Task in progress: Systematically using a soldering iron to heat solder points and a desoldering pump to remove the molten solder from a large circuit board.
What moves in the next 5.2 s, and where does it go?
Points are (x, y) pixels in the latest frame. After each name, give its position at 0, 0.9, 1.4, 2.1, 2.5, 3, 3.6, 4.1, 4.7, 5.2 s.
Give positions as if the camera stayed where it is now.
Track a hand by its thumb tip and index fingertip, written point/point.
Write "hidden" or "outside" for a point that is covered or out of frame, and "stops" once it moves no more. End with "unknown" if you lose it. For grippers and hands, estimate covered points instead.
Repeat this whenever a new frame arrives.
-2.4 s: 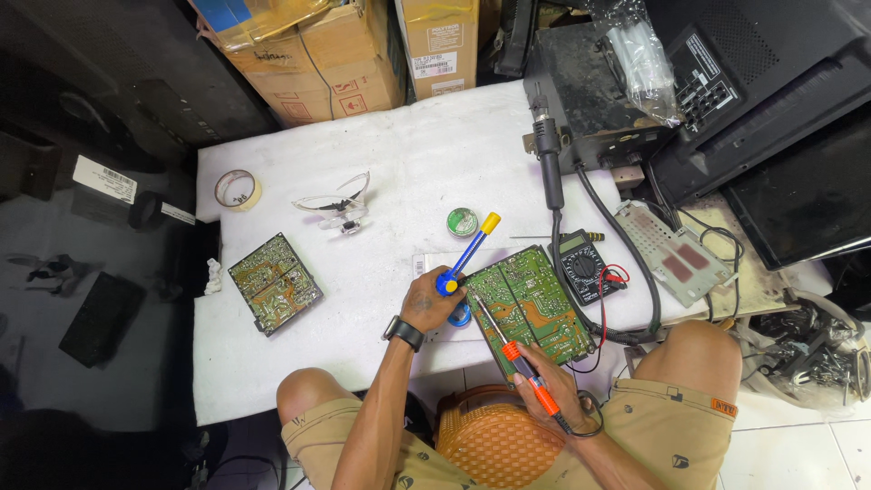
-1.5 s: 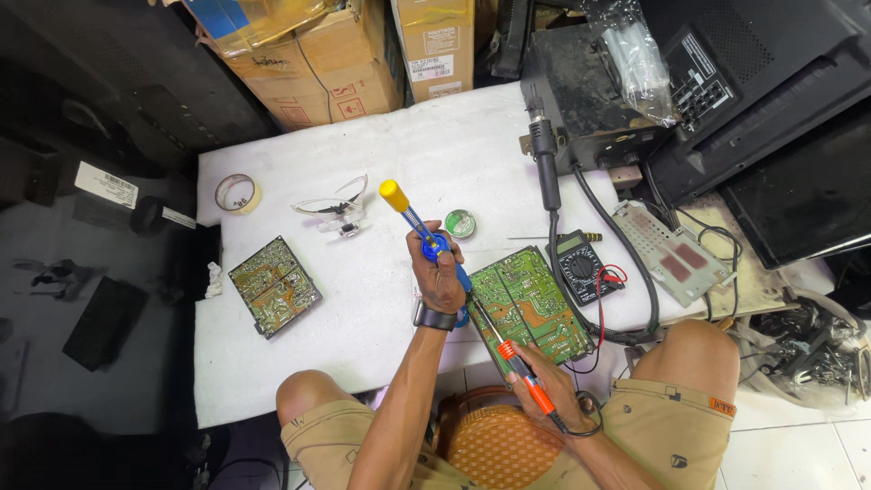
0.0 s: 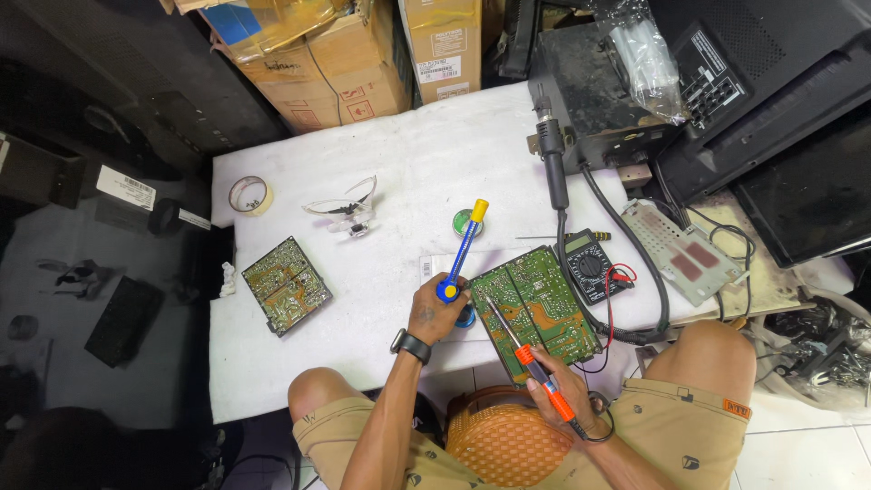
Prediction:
blue and yellow desoldering pump: (449, 287) (450, 287) (449, 287) (449, 286) (448, 286) (449, 285) (450, 289) (437, 288) (440, 286) (430, 284)
orange soldering iron: (538, 372) (533, 373) (527, 375) (517, 375) stops
right hand: (530, 382)/(534, 350) (526, 383)/(529, 352) (519, 385)/(524, 351) (509, 382)/(510, 355) stops

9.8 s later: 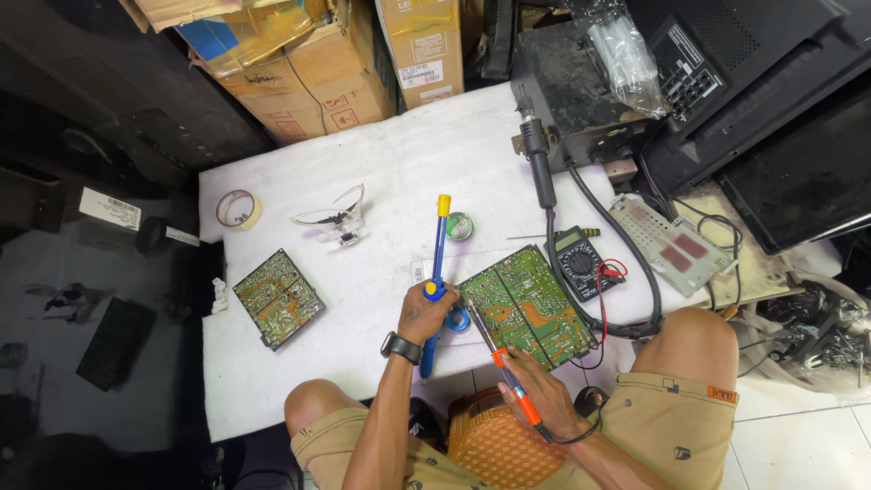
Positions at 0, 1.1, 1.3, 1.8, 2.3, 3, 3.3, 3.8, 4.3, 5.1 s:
blue and yellow desoldering pump: (434, 287) (433, 286) (431, 286) (431, 284) (433, 286) (433, 287) (433, 286) (433, 286) (419, 288) (494, 399)
orange soldering iron: (510, 377) (506, 375) (507, 375) (510, 373) (517, 374) (518, 377) (514, 375) (510, 373) (511, 376) (599, 334)
left hand: (456, 292)/(455, 296) (454, 291)/(454, 294) (452, 291)/(451, 293) (454, 288)/(453, 291) (456, 289)/(449, 282) (454, 291)/(448, 282) (454, 291)/(449, 282) (453, 291)/(448, 283) (440, 283)/(434, 282) (497, 409)/(494, 384)
right hand: (502, 386)/(504, 357) (500, 383)/(501, 355) (500, 381)/(501, 353) (502, 382)/(504, 353) (510, 382)/(511, 356) (513, 380)/(508, 358) (509, 378)/(504, 355) (505, 377)/(501, 353) (505, 380)/(501, 354) (594, 342)/(585, 307)

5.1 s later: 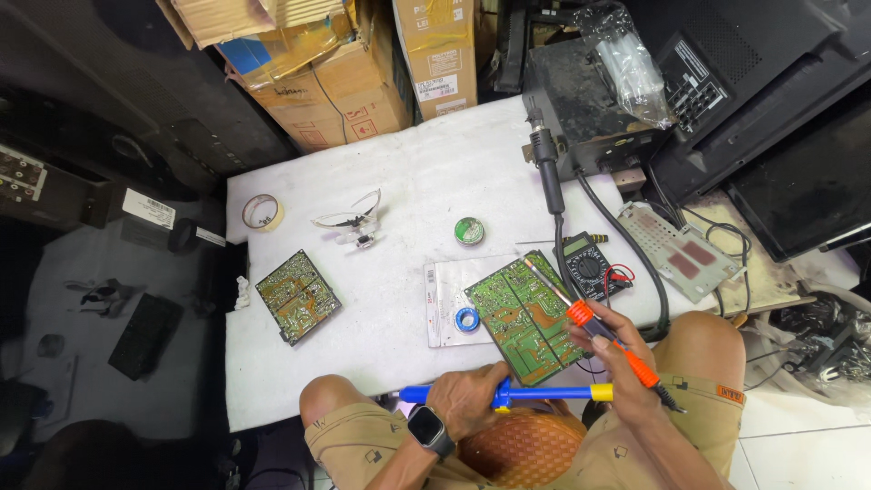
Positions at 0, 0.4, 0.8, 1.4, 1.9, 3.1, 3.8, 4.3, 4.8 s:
blue and yellow desoldering pump: (502, 395) (529, 406) (541, 448) (540, 415) (418, 273) (420, 279) stops
orange soldering iron: (603, 331) (607, 354) (596, 393) (627, 353) (531, 377) (522, 374) stops
left hand: (505, 404)/(502, 380) (556, 405)/(539, 396) (581, 453)/(580, 437) (559, 409)/(551, 401) (433, 274)/(419, 253) (434, 283)/(415, 259) stops
right hand: (598, 338)/(590, 305) (606, 364)/(595, 329) (598, 405)/(579, 370) (639, 371)/(616, 333) (525, 386)/(524, 359) (516, 383)/(514, 357) (513, 376)/(513, 349) stops

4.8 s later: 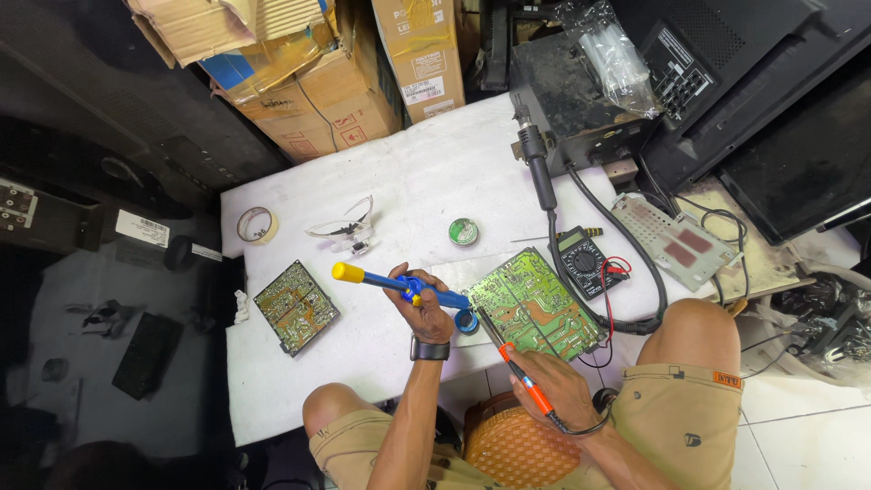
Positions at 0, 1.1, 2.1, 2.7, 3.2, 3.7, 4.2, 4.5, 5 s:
blue and yellow desoldering pump: (411, 287) (409, 282) (450, 296) (453, 299) (452, 306) (451, 306) (447, 306) (462, 311) (522, 392)
orange soldering iron: (519, 370) (519, 371) (540, 383) (542, 378) (541, 381) (539, 385) (537, 382) (594, 337) (620, 336)
left hand: (424, 289)/(407, 268) (421, 284)/(404, 265) (482, 298)/(462, 283) (475, 299)/(468, 294) (473, 310)/(467, 304) (473, 308)/(467, 303) (469, 307)/(464, 306) (473, 323)/(462, 304) (504, 389)/(514, 369)
right hand: (515, 378)/(509, 348) (517, 377)/(512, 350) (535, 389)/(529, 365) (536, 386)/(535, 357) (534, 392)/(535, 361) (534, 393)/(534, 365) (532, 391)/(532, 362) (587, 346)/(598, 314) (631, 340)/(603, 319)

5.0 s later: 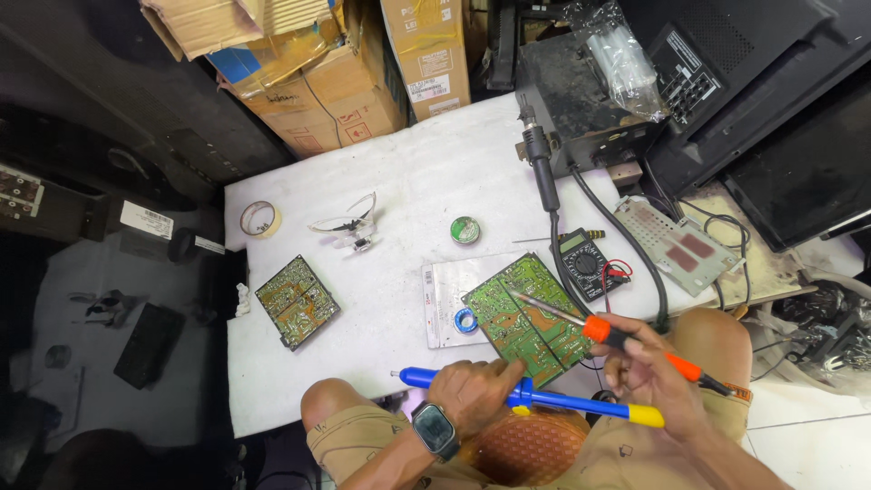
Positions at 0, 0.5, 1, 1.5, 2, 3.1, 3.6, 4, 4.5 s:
blue and yellow desoldering pump: (520, 392) (558, 419) (544, 358) (412, 263) (418, 271) (417, 276) (425, 275) (437, 286) (411, 282)
orange soldering iron: (619, 339) (638, 344) (697, 285) (524, 378) (517, 378) (517, 379) (518, 379) (519, 379) (546, 379)
left hand: (502, 389)/(513, 369) (580, 427)/(582, 407) (543, 369)/(551, 346) (411, 276)/(413, 247) (423, 288)/(419, 259) (422, 292)/(417, 262) (430, 293)/(424, 262) (447, 306)/(434, 270) (433, 277)/(424, 264)
right hand: (630, 343)/(603, 321) (635, 349)/(628, 315) (701, 301)/(694, 260) (516, 386)/(513, 359) (508, 384)/(507, 358) (509, 384)/(506, 360) (512, 385)/(508, 358) (513, 385)/(509, 359) (538, 384)/(540, 357)

